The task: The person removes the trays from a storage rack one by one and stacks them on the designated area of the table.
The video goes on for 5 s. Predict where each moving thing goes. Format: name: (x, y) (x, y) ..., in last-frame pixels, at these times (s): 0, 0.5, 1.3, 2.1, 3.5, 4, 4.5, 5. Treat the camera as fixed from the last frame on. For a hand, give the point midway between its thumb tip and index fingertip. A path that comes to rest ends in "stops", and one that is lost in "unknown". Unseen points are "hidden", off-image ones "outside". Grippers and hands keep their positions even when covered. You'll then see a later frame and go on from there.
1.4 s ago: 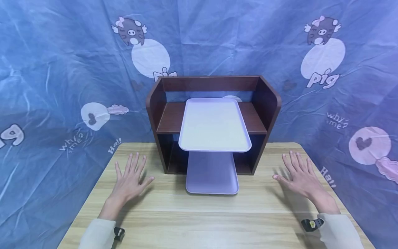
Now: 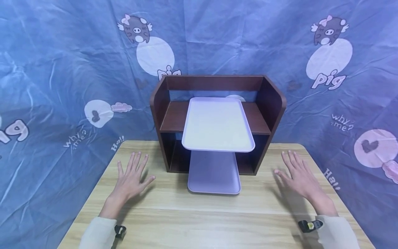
left hand: (153, 168) (154, 162) (152, 145) (160, 125) (165, 127) stops
right hand: (286, 162) (283, 162) (257, 171) (236, 190) (226, 191) (229, 188) (235, 188) (235, 189)

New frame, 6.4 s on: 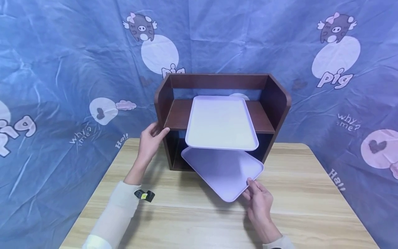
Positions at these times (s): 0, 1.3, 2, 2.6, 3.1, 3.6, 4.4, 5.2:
lavender plastic tray: (223, 167) (224, 174) (222, 180) (222, 189) (222, 194) (220, 199) (218, 203) (218, 204)
right hand: (253, 181) (267, 178) (267, 180) (268, 184) (269, 187) (265, 193) (262, 197) (260, 198)

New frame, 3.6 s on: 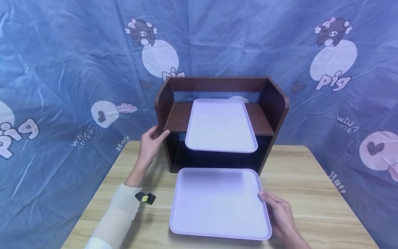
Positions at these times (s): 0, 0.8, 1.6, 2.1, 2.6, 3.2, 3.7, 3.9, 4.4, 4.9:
right hand: (265, 194) (262, 199) (260, 200) (259, 202) (259, 204) (259, 203) (261, 203) (260, 200) (256, 191) (250, 181)

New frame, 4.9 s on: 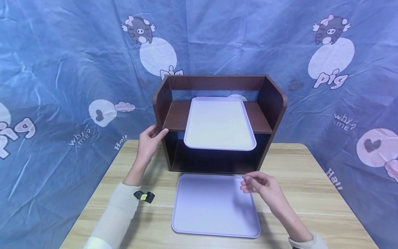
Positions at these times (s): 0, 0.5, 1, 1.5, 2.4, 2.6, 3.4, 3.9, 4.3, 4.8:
pale lavender plastic tray: (219, 121) (219, 121) (219, 121) (219, 121) (220, 122) (223, 122) (228, 124) stops
right hand: (249, 179) (243, 166) (239, 156) (235, 148) (237, 144) (239, 143) (251, 147) (255, 147) (258, 146) (264, 143)

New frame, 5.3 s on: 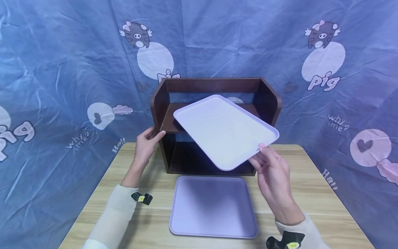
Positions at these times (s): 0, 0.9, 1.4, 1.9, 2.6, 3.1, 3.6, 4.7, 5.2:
pale lavender plastic tray: (224, 130) (223, 134) (222, 138) (222, 145) (222, 159) (224, 170) (222, 181) (219, 194) (218, 197)
right hand: (263, 145) (273, 143) (276, 143) (279, 145) (280, 154) (280, 162) (276, 173) (272, 189) (266, 189)

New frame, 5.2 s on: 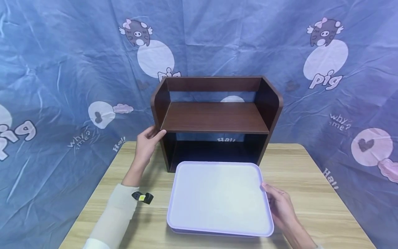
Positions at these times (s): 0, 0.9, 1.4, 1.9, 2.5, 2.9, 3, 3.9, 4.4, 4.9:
pale lavender plastic tray: (219, 196) (217, 200) (216, 202) stops
left hand: (164, 127) (165, 127) (164, 127) (165, 127) (165, 127) (165, 127) (165, 127) (162, 134) (160, 148) (153, 159)
right hand: (267, 188) (260, 192) (257, 193) (256, 192) (255, 197) (253, 198) (253, 198) (258, 195) (269, 183) (279, 169)

